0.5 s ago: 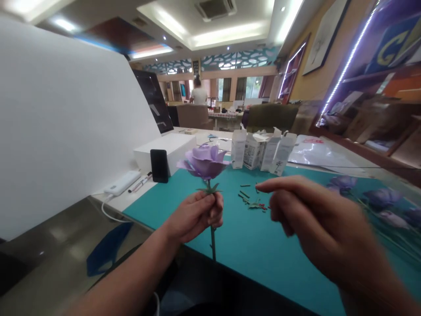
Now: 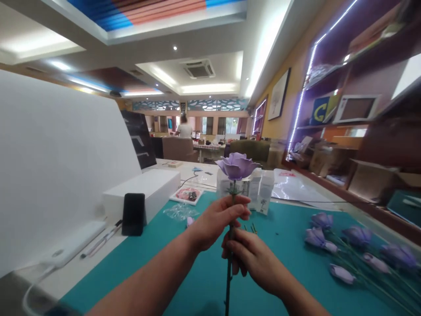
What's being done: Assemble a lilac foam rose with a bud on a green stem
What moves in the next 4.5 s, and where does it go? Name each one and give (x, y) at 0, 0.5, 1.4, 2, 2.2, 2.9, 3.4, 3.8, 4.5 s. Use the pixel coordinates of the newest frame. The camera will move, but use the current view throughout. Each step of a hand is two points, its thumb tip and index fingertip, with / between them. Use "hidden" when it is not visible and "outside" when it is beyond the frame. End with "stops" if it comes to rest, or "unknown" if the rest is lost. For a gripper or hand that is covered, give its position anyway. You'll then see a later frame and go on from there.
large lilac foam rose on a green stem: (235, 178) (241, 168) (239, 166) (257, 168) (263, 168) (253, 172) (246, 169) (234, 171) (226, 171)
small lilac foam rosebud: (190, 222) (190, 222) (191, 222) (192, 222) (193, 223) (218, 208) (227, 199) (229, 196) (237, 197)
left hand: (245, 207)/(246, 207) (228, 164)/(229, 147) (250, 166)/(252, 158) (196, 223)/(192, 223) (197, 235)/(195, 229) (215, 222)/(212, 218) (223, 215)/(218, 212) (223, 212)/(227, 210) (229, 210)/(230, 213)
right hand: (224, 242)/(226, 255) (228, 216)/(230, 227) (229, 217)/(232, 224) (242, 216)/(243, 225) (244, 218)/(245, 227) (239, 221)/(239, 228) (229, 217)/(229, 223) (224, 220)/(228, 228) (226, 217)/(227, 222)

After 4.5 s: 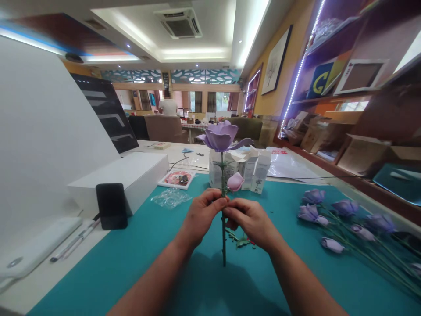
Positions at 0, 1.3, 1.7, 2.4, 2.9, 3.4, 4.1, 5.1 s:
large lilac foam rose on a green stem: (222, 152) (231, 152) (234, 150) (241, 151) (243, 154) (247, 156) (258, 144) (319, 187)
small lilac foam rosebud: (235, 183) (254, 176) (253, 173) (262, 179) (258, 179) (257, 178) (311, 175) (407, 218)
left hand: (227, 200)/(229, 203) (231, 198)/(236, 201) (233, 198)/(238, 202) (234, 198)/(243, 199) (232, 198)/(242, 203) (235, 198)/(243, 208) (262, 195)/(268, 198) (361, 258)/(342, 233)
right hand: (223, 208)/(224, 213) (239, 187)/(239, 189) (238, 190)/(240, 185) (236, 192)/(238, 192) (236, 192)/(241, 197) (237, 191)/(242, 195) (262, 192)/(262, 192) (374, 237)/(378, 242)

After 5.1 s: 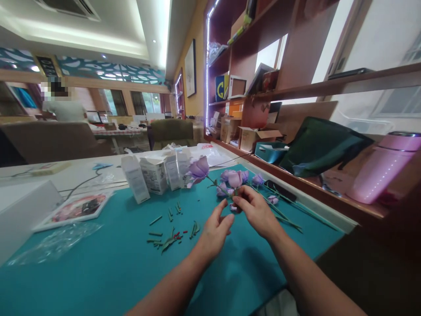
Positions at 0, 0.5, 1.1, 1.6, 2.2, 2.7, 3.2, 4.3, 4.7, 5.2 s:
large lilac foam rose on a green stem: (204, 174) (228, 198) (226, 206) stops
small lilac foam rosebud: (234, 180) (253, 202) (247, 209) (247, 219) (244, 221) (247, 229) (247, 230) stops
left hand: (232, 215)/(228, 201) (208, 242)/(213, 232) (203, 248)/(209, 239) (198, 250)/(205, 240) (198, 253)/(206, 242) (197, 255)/(205, 244) (198, 255)/(206, 244) (201, 254)/(209, 246) (196, 255)/(203, 247) (140, 237)/(145, 249)
right hand: (233, 198)/(236, 200) (258, 211)/(258, 214) (254, 215)/(254, 219) (256, 218)/(254, 221) (254, 213)/(253, 219) (254, 219)/(254, 226) (252, 220)/(252, 226) (296, 206)/(294, 206) (288, 201)/(288, 202) (237, 195)/(235, 194)

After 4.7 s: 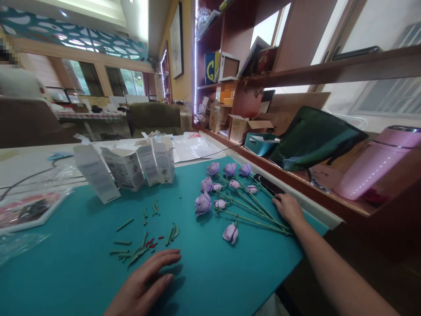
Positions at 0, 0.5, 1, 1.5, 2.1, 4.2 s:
white carton with a purple flower print: (164, 160) (164, 160) (164, 160) (164, 160) (164, 160) (85, 215)
bunch of small green and red stem pieces: (143, 247) (143, 247) (143, 253) (151, 242) (137, 248) outside
left hand: (167, 275)/(179, 260) (72, 273)/(85, 285) (133, 284)/(122, 236) (143, 265)/(134, 220) (131, 289)/(128, 229) unknown
right hand: (275, 198)/(275, 198) (221, 200)/(218, 197) (155, 236)/(162, 216) (154, 203)/(156, 197) (140, 250)/(143, 222) (50, 207)/(93, 201)

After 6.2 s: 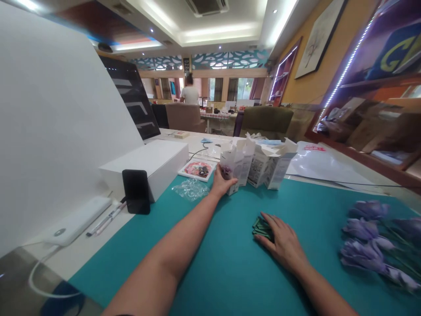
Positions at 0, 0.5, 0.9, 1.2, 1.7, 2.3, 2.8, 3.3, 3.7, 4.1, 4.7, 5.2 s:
clear plastic bag: (191, 190) (197, 190) (207, 204) (218, 218) (220, 229) (226, 226) (236, 225) (246, 228) (246, 226) (237, 224) (233, 225) (232, 227)
bunch of small green and red stem pieces: (262, 228) (264, 228) (272, 237) (282, 248) (282, 248) (260, 225) (263, 218) (282, 210) (273, 218) (247, 225) (238, 224) (237, 227)
left hand: (241, 181)/(221, 162) (184, 190)/(192, 184) unknown
right hand: (257, 233)/(259, 215) (259, 232)/(261, 214) (249, 227)/(245, 211) (224, 232)/(221, 224) (256, 235)/(250, 212) (252, 223)/(253, 221) (257, 211)/(258, 214) (274, 179)/(272, 182) (270, 180)/(264, 190) (274, 221)/(275, 208) (248, 220)/(243, 214) (250, 218)/(254, 224)

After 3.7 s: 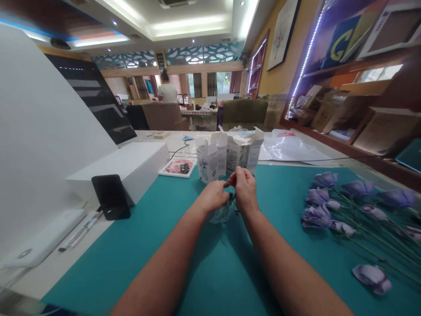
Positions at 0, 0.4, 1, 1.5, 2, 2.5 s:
clear plastic bag: (221, 212) (213, 212) stops
bunch of small green and red stem pieces: (231, 198) (214, 209) (207, 210) (206, 213) (207, 212) (207, 208)
left hand: (224, 196)/(233, 190) (211, 194)/(218, 182) stops
right hand: (237, 167)/(234, 177) (247, 203)/(248, 192) (228, 208)/(224, 203) (230, 206)/(233, 210) (236, 166)/(238, 180) (221, 164)/(219, 177)

